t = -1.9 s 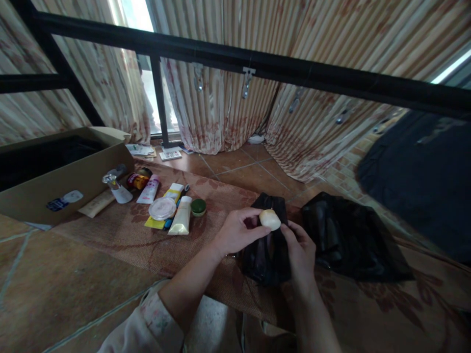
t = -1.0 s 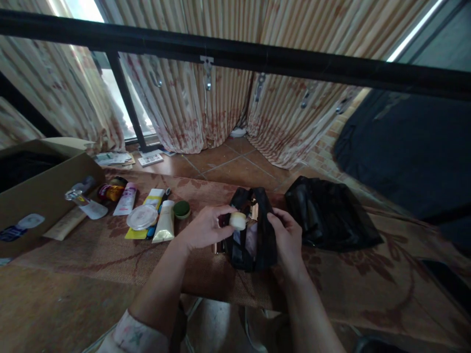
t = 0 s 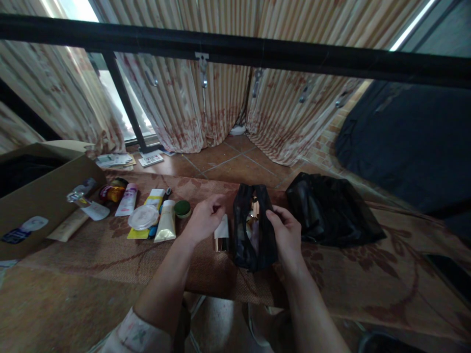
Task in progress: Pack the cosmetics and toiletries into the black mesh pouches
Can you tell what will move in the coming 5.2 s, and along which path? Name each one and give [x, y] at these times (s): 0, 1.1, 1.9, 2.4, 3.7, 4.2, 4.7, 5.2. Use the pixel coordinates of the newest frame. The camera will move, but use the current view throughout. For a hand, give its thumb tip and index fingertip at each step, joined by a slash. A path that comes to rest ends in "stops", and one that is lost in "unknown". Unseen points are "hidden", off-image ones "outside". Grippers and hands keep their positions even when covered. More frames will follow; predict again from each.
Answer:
white tube with gold cap: [222, 233] [222, 205] [215, 204] [212, 206] [217, 210] stops
left hand: [224, 209]/[227, 199] [222, 193]/[231, 193] [211, 191]/[226, 191] [213, 197]/[220, 198] [220, 201]/[226, 204] stops

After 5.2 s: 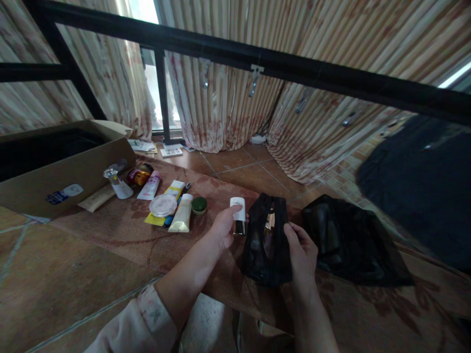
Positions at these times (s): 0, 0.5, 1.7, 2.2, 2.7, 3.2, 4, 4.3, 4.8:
left hand: [241, 208]/[245, 211] [241, 208]/[245, 212] [241, 208]/[245, 212] [241, 209]/[245, 212] [242, 202]/[246, 211] [253, 212]/[248, 211] [233, 193]/[258, 206] stops

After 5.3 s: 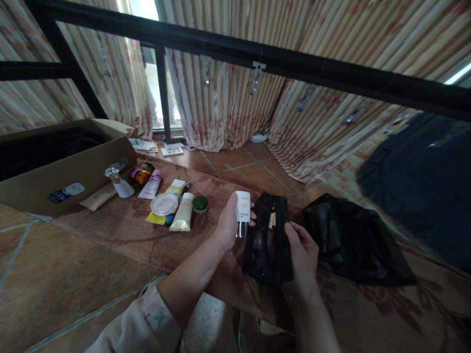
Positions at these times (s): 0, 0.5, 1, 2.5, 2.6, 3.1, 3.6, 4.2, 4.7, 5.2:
left hand: [235, 193]/[254, 205] [243, 219]/[247, 213] [242, 210]/[242, 210] [241, 219]/[243, 211] [241, 216]/[241, 211] [240, 196]/[239, 205] [246, 198]/[246, 206] [246, 202]/[246, 207] stops

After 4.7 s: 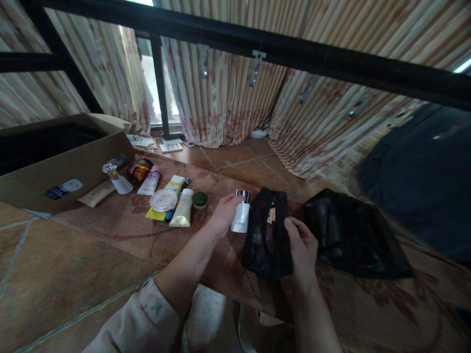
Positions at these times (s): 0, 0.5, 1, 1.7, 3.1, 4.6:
white tube with gold cap: [241, 213] [241, 213] [240, 213] [239, 217] [236, 222] [241, 218]
left hand: [245, 198]/[245, 202] [245, 199]/[246, 203] [245, 199]/[247, 204] [250, 201]/[249, 206] [244, 198]/[240, 209] [246, 218]/[251, 216]

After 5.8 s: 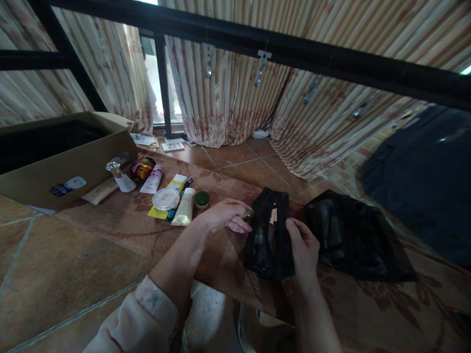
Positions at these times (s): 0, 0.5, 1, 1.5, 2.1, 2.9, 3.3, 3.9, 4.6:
left hand: [250, 216]/[253, 213] [254, 219]/[252, 220] [247, 212]/[250, 219] [243, 208]/[250, 209] [247, 210]/[252, 205] [257, 216]/[251, 214] stops

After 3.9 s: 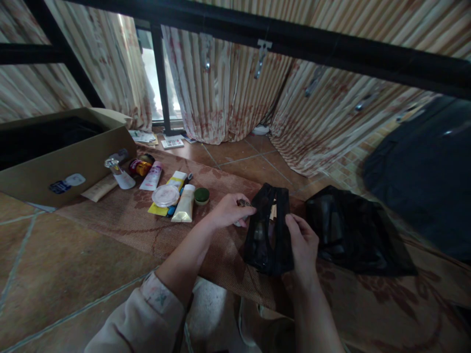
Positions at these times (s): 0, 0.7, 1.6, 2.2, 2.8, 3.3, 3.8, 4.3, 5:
left hand: [257, 211]/[251, 210] [258, 211]/[250, 215] [258, 210]/[248, 219] [260, 209]/[251, 218] [261, 211]/[251, 218] [260, 210]/[250, 218] [260, 209]/[251, 219] [261, 210]/[250, 218] [245, 221]/[246, 219]

